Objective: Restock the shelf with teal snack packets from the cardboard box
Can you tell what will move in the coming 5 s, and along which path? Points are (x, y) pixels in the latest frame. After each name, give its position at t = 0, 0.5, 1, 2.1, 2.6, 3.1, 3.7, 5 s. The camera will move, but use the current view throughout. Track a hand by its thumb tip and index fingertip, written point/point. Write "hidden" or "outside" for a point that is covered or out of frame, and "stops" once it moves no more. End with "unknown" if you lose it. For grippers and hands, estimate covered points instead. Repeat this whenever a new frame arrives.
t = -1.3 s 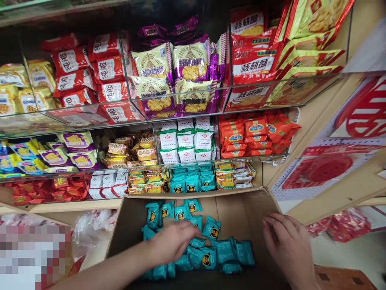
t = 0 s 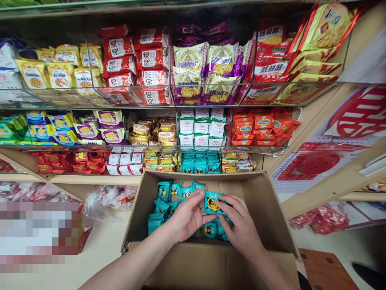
teal snack packet: (213, 203) (216, 207) (195, 177) hidden hidden hidden hidden hidden
teal snack packet: (213, 207) (213, 207) (213, 207) (213, 207) (213, 207) (213, 207) (211, 215) hidden
left hand: (205, 194)/(209, 190) (214, 208)/(211, 192) (195, 183)/(191, 176) unknown
right hand: (225, 214)/(217, 204) (220, 213)/(218, 208) (262, 201)/(266, 193) (275, 201)/(279, 193) (275, 201)/(279, 193) (275, 202)/(279, 195) (211, 215)/(212, 209) (273, 200)/(270, 198)

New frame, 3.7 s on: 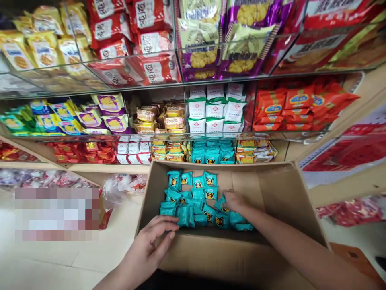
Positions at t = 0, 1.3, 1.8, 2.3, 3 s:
teal snack packet: (237, 217) (237, 217) (237, 217) (249, 218) (235, 194)
right hand: (222, 204)/(224, 199) (300, 194)/(297, 191) (299, 193)/(297, 189) (257, 209)/(251, 206) (249, 203)/(245, 192)

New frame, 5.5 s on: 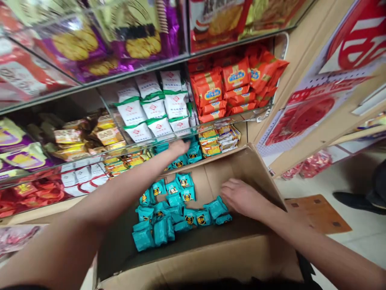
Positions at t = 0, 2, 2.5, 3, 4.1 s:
teal snack packet: (223, 219) (223, 219) (223, 219) (223, 217) (167, 156)
right hand: (228, 195)/(223, 193) (266, 176)/(265, 174) (250, 187)/(243, 185) (212, 201)/(221, 208) (255, 174)/(254, 170)

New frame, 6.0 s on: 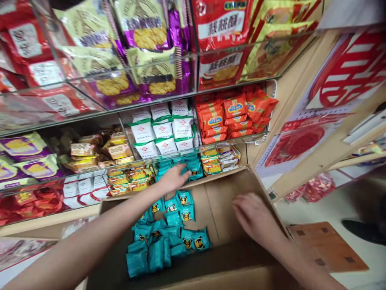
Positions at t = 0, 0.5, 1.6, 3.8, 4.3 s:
teal snack packet: (201, 240) (201, 240) (179, 168) hidden hidden
left hand: (190, 169)/(188, 165) (138, 278)/(147, 268) (177, 172)/(176, 171) unknown

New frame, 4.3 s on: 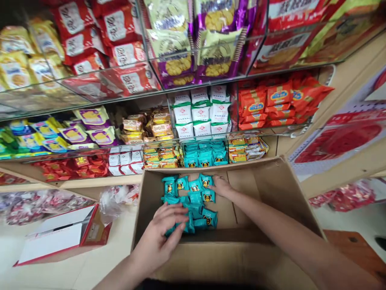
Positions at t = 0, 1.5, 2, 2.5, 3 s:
left hand: (180, 227)/(188, 223) (218, 140)/(216, 136) unknown
right hand: (209, 187)/(211, 180) (292, 178)/(291, 176) (293, 178)/(291, 176) (288, 183)/(288, 180) (209, 200)/(212, 196)

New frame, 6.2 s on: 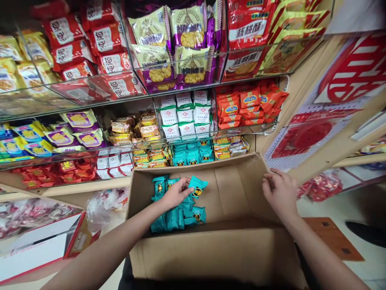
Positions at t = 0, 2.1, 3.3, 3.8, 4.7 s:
teal snack packet: (188, 202) (188, 202) (209, 186) (180, 152) hidden
left hand: (192, 189)/(193, 183) (196, 151)/(194, 150) (202, 193)/(198, 179) (184, 155)/(187, 149) (188, 141)/(183, 136)
right hand: (262, 180)/(262, 177) (262, 163)/(263, 163) (212, 193)/(215, 182) (259, 175)/(259, 173) (260, 174)/(259, 172)

